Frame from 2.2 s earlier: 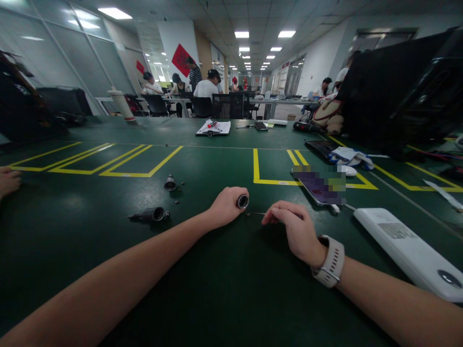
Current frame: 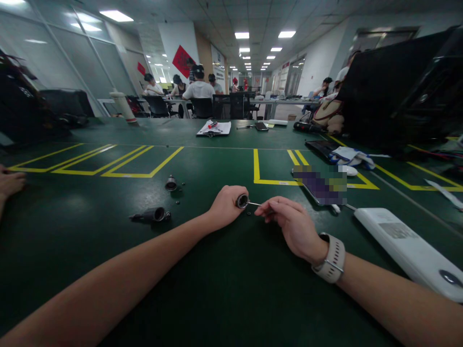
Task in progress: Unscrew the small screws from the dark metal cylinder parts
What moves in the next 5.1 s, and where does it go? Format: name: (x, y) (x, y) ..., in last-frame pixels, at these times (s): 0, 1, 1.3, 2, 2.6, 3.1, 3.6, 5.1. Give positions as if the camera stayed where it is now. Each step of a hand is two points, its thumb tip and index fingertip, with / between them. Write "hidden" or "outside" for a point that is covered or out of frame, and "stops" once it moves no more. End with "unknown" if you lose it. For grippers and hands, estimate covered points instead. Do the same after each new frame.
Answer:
right hand: (269, 202)/(261, 210) (272, 200)/(265, 207) (270, 202)/(263, 209) (269, 203)/(263, 209) (269, 201)/(262, 209) (274, 199)/(268, 206) (274, 199)/(268, 206) (280, 200)/(275, 208)

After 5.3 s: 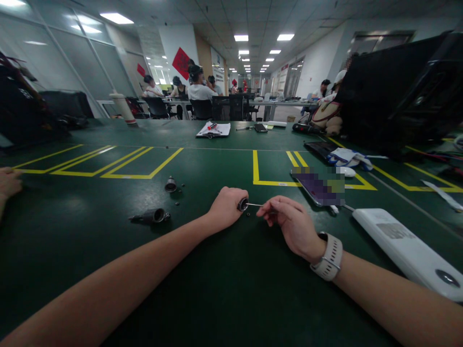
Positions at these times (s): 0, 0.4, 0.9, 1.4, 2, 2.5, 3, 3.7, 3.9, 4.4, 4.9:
right hand: (271, 202)/(266, 210) (273, 205)/(268, 216) (264, 208)/(253, 211) (264, 207)/(254, 213) (271, 200)/(264, 206) (272, 199)/(266, 206) (271, 202)/(265, 209) (271, 201)/(266, 209) (273, 200)/(268, 207) (275, 201)/(271, 209) (278, 199)/(274, 206)

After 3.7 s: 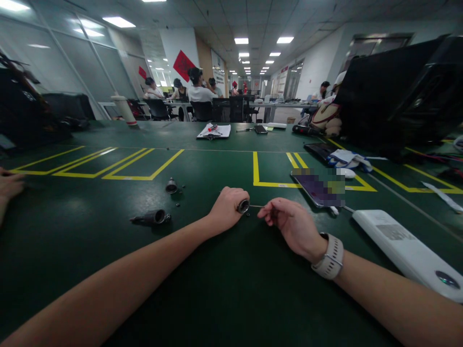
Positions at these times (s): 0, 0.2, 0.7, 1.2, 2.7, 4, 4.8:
dark metal cylinder with silver rim: (243, 205) (242, 204) (241, 203) (240, 200) (235, 224) (219, 192) (244, 221)
purple-handled screwdriver: (273, 208) (273, 209) (275, 209) (275, 207) (264, 210) (288, 229) (301, 241)
small metal ring: (248, 215) (248, 215) (248, 215) (248, 215) (248, 215) (248, 215) (273, 271)
left hand: (244, 205)/(245, 208) (247, 204)/(244, 207) (244, 203)/(243, 205) (246, 201)/(242, 203) (251, 238)/(236, 225) (234, 180)/(234, 197) (247, 226)/(252, 211)
right hand: (271, 202)/(266, 211) (273, 202)/(268, 208) (275, 202)/(271, 210) (277, 201)/(274, 207) (255, 214)/(250, 208) (290, 217)/(280, 231) (285, 236)/(288, 253)

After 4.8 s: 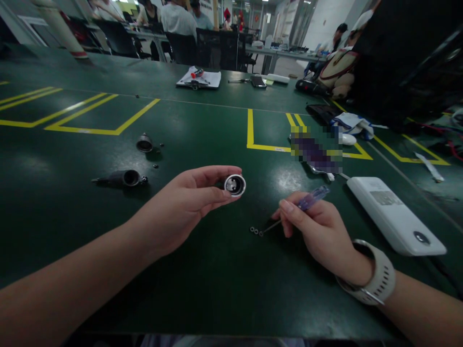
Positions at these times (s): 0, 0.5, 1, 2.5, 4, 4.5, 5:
dark metal cylinder with silver rim: (233, 185) (241, 195) (240, 201) (236, 193) (238, 203) (234, 194) (237, 192)
purple-handled screwdriver: (298, 208) (317, 205) (300, 251) (293, 214) (309, 238) (290, 207) (285, 204)
small metal ring: (260, 234) (243, 206) hidden hidden hidden hidden hidden
small metal ring: (252, 228) (252, 228) (252, 228) (252, 228) (252, 228) (247, 228) (241, 223)
left hand: (237, 191)/(244, 174) (245, 205)/(248, 183) (248, 205)/(249, 192) (244, 199)/(243, 182) (247, 200)/(250, 188) (241, 198)/(240, 182) (243, 197)/(240, 181)
right hand: (280, 202)/(281, 220) (304, 198)/(294, 208) (274, 248)/(264, 248) (273, 209)/(275, 227) (285, 231)/(273, 231) (277, 201)/(276, 215) (279, 193)/(275, 207)

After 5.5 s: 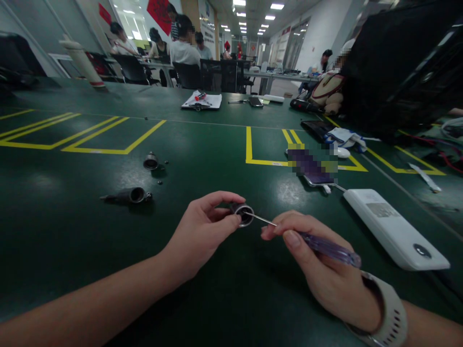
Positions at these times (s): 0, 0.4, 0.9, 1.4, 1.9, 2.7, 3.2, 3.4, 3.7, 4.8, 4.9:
dark metal cylinder with silver rim: (243, 215) (243, 216) (243, 214) (243, 212) (244, 214) (241, 219) (235, 204) (223, 191) (219, 177) stops
purple-handled screwdriver: (307, 239) (302, 243) (303, 249) (303, 242) (304, 243) (298, 267) (304, 236) (288, 220) (281, 192) (248, 188) (248, 188)
left hand: (246, 217)/(247, 202) (247, 217)/(248, 204) (247, 216)/(247, 202) (246, 216)/(247, 201) (246, 214)/(242, 205) (242, 217)/(242, 214) (243, 215)/(245, 195) (229, 202)/(234, 178) (227, 186)/(224, 172) (226, 175)/(220, 178) (226, 175)/(220, 179)
right hand: (284, 236)/(271, 235) (279, 241)/(266, 241) (278, 245)/(263, 243) (278, 236)/(266, 240) (281, 240)/(267, 238) (272, 260)/(257, 253) (281, 235)/(269, 233) (270, 217)/(262, 219) (266, 186)/(259, 194) (236, 185)/(229, 186) (236, 185)/(230, 187)

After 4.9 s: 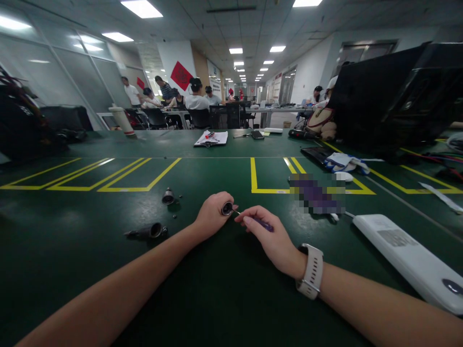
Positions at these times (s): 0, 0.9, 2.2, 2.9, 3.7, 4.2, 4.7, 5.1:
right hand: (245, 218)/(239, 220) (251, 211)/(245, 214) (248, 215)/(240, 219) (251, 213)/(242, 217) (253, 211)/(245, 216) (255, 209)/(248, 214) (254, 210)/(248, 214) (258, 209)/(252, 215)

